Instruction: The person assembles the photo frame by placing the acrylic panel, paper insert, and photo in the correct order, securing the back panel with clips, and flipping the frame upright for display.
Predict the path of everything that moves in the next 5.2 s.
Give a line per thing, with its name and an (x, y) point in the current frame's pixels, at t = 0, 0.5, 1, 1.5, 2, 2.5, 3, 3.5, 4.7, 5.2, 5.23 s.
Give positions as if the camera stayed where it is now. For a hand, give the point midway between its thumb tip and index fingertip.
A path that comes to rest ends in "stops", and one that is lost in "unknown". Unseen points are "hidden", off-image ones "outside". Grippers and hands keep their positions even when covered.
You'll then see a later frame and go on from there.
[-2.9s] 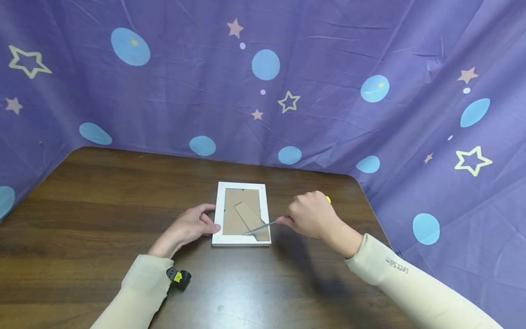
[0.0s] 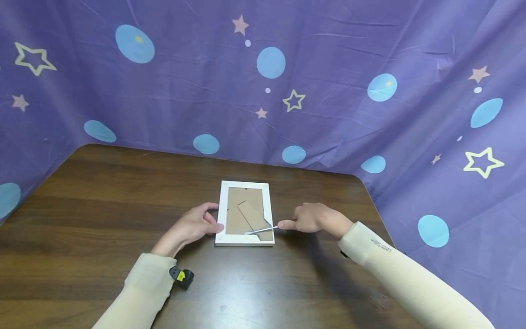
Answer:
screwdriver with black and yellow handle: (284, 226) (285, 227) (286, 228) (285, 228) (285, 228) (287, 225) (304, 209) (302, 214) (300, 209) stops
right hand: (285, 229) (286, 231) (285, 232) (289, 231) (290, 231) (288, 230) (298, 211) (300, 219) (297, 213) (295, 209) (295, 208)

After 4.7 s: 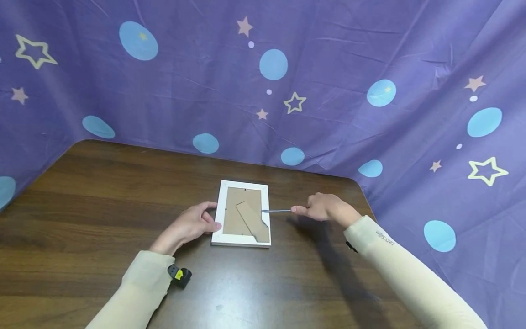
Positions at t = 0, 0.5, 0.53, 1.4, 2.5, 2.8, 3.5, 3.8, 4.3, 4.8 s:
screwdriver with black and yellow handle: (298, 210) (297, 207) (296, 207) (294, 200) (294, 212) (295, 209) (292, 200) (291, 198) (293, 207) (295, 210)
right hand: (295, 214) (294, 210) (294, 209) (290, 201) (293, 216) (293, 213) (289, 201) (287, 200) (290, 211) (292, 214)

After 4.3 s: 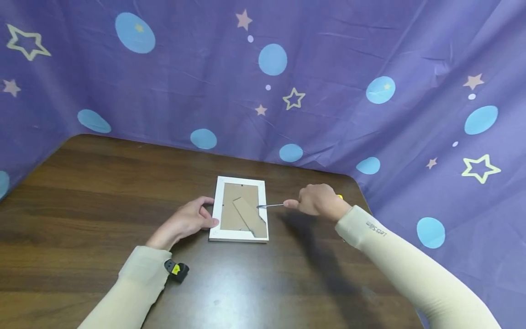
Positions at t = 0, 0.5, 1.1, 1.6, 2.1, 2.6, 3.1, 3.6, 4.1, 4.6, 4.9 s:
screwdriver with black and yellow handle: (292, 204) (293, 207) (309, 197) (312, 195) (310, 192) stops
right hand: (289, 207) (290, 210) (303, 201) (307, 195) (307, 195) (304, 193) (301, 191) (293, 185) (280, 189) (267, 200) (260, 206)

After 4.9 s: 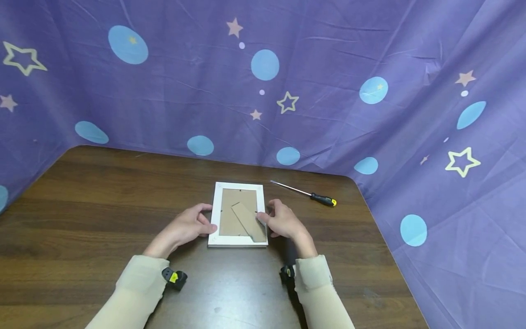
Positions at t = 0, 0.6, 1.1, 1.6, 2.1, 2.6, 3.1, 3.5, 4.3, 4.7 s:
white photo frame: (238, 213) (238, 213) (238, 213) (237, 210) (237, 207) (233, 203) (230, 197) (225, 193) (236, 194) (239, 189)
left hand: (209, 218) (208, 217) (208, 220) (208, 214) (207, 213) (205, 205) (204, 195) (202, 190) (218, 198) (222, 202)
right hand: (258, 209) (252, 217) (251, 216) (250, 215) (249, 213) (253, 207) (259, 196) (261, 192) (265, 185) (265, 181)

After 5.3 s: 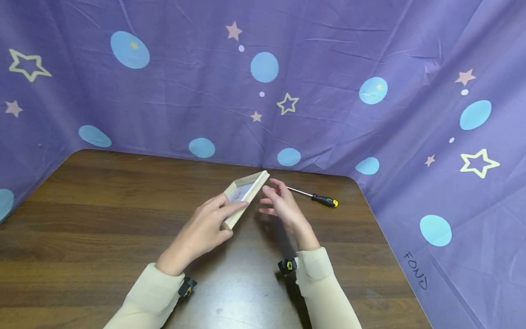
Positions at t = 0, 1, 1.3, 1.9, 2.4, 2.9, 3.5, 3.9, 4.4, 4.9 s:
white photo frame: (242, 196) (238, 209) (238, 211) (240, 213) (240, 215) (240, 215) (239, 217) (238, 215) (240, 211) (240, 209)
left hand: (232, 216) (242, 233) (243, 237) (223, 222) (208, 222) (208, 230) (208, 234) (208, 234) (209, 231) (210, 229)
right hand: (261, 183) (259, 191) (258, 194) (258, 202) (258, 203) (257, 204) (259, 202) (259, 199) (256, 193) (255, 191)

